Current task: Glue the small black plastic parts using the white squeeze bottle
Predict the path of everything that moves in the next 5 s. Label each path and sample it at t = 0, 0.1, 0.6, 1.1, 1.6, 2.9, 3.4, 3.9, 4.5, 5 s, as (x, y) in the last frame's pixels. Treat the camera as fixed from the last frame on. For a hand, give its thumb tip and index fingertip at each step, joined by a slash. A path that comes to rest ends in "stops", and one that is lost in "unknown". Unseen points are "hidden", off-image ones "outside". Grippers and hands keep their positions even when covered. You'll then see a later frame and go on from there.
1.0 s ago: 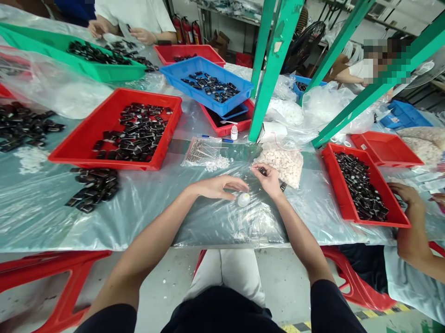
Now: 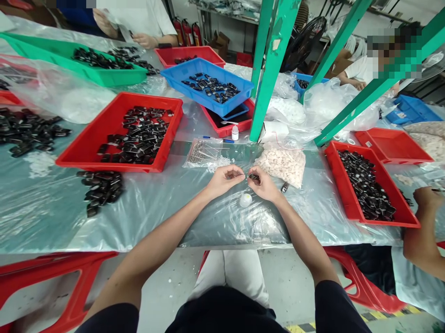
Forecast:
small black plastic part: (252, 177) (251, 178) (250, 178) (250, 180) (250, 181) (89, 188) hidden hidden hidden hidden
small black plastic part: (284, 187) (284, 187) (284, 187) (284, 187) (284, 187) (284, 187) (284, 187) (283, 189) (255, 160) (260, 174)
left hand: (247, 177)/(243, 177) (248, 178)/(244, 178) (248, 180)/(245, 180) (249, 181)/(245, 182) (249, 181)/(244, 181) (89, 185)/(91, 186) (153, 204)/(159, 198) (211, 201)/(215, 200) (215, 203)/(218, 202) (252, 207)/(252, 196)
right hand: (247, 181)/(249, 176) (249, 182)/(249, 178) (251, 179)/(250, 180) (250, 181)/(249, 183) (249, 182)/(248, 183) (258, 169)/(259, 173) (296, 197)/(286, 187) (285, 190)/(281, 188) (254, 162)/(251, 164) (254, 172)/(256, 179)

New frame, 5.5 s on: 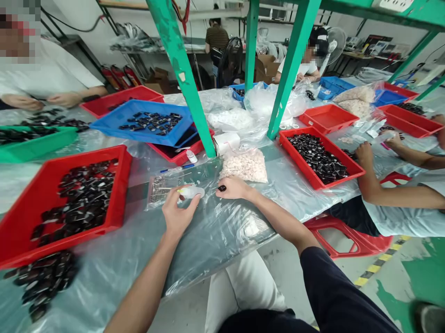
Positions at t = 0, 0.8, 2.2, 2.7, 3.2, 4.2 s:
small black plastic part: (222, 188) (225, 189) (223, 188) (222, 189) (220, 181) (214, 180)
left hand: (197, 192)/(191, 194) (196, 191)/(192, 191) (198, 193)/(193, 192) (199, 193)/(194, 191) (196, 191)/(190, 187) (177, 188)/(191, 185)
right hand: (217, 191)/(224, 195) (220, 191)/(228, 196) (212, 192)/(226, 192) (211, 193)/(226, 193) (214, 183)/(218, 184) (212, 184)/(213, 182)

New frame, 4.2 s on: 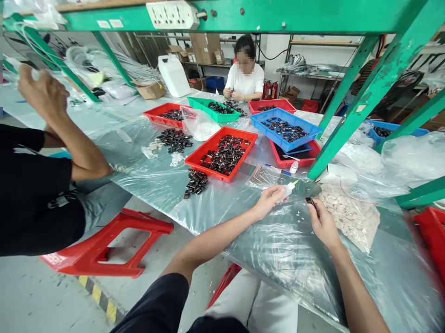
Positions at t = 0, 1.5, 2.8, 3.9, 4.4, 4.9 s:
left hand: (286, 188)/(289, 191) (288, 191)/(284, 192) (286, 195)/(283, 194) (289, 197)/(283, 196) (287, 195)/(283, 195) (284, 193)/(282, 193)
right hand: (308, 204)/(305, 202) (313, 204)/(304, 204) (308, 208)/(300, 210) (307, 208)/(301, 212) (308, 207)/(300, 211) (307, 208)/(300, 209)

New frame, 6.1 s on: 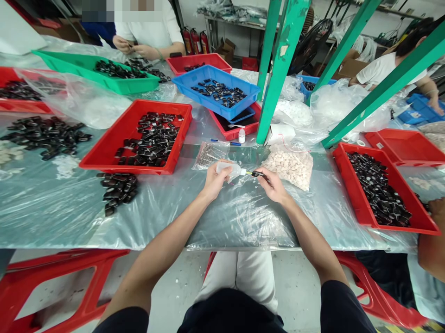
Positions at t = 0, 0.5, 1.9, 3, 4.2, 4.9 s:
right hand: (257, 176)/(253, 178) (256, 176)/(253, 178) (257, 170)/(252, 165) (257, 171)/(254, 166) stops

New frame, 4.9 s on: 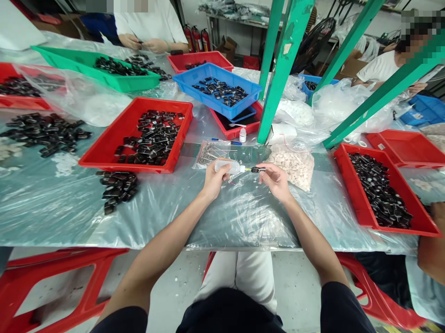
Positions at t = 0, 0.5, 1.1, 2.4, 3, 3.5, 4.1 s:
white squeeze bottle: (229, 167) (229, 168) (228, 168) (230, 163) (239, 168) (239, 167) (254, 197)
small black plastic part: (256, 169) (256, 170) (256, 169) (262, 166) (265, 161) (266, 166) (264, 168)
left hand: (232, 165)/(231, 166) (233, 164)/(231, 165) (233, 164)/(231, 165) (228, 161)/(231, 162) (239, 169)/(242, 167) (240, 168)/(242, 165) (256, 207)/(258, 193)
right hand: (259, 171)/(256, 167) (260, 171)/(255, 167) (260, 171)/(256, 167) (264, 171)/(265, 167) (268, 164)/(266, 161) (263, 170)/(260, 166) (262, 171)/(259, 167)

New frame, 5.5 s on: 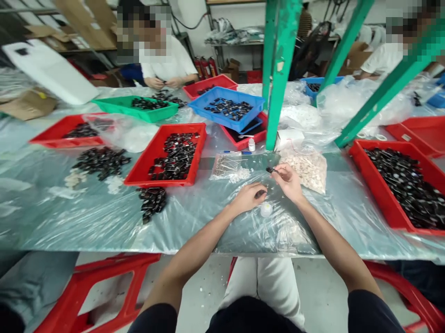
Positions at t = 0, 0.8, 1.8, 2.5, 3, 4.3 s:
small black plastic part: (270, 169) (261, 179) (260, 181) (260, 179) (261, 180) (134, 207)
left hand: (265, 194)/(268, 195) (256, 178)/(256, 179) (260, 182)/(256, 179) (257, 181)/(252, 179) (257, 183)/(256, 181) (138, 206)/(135, 205)
right hand: (271, 172)/(275, 171) (264, 179)/(265, 177) (265, 182)/(263, 180) (261, 181)/(264, 178) (261, 184)/(262, 181) (264, 180)/(263, 180)

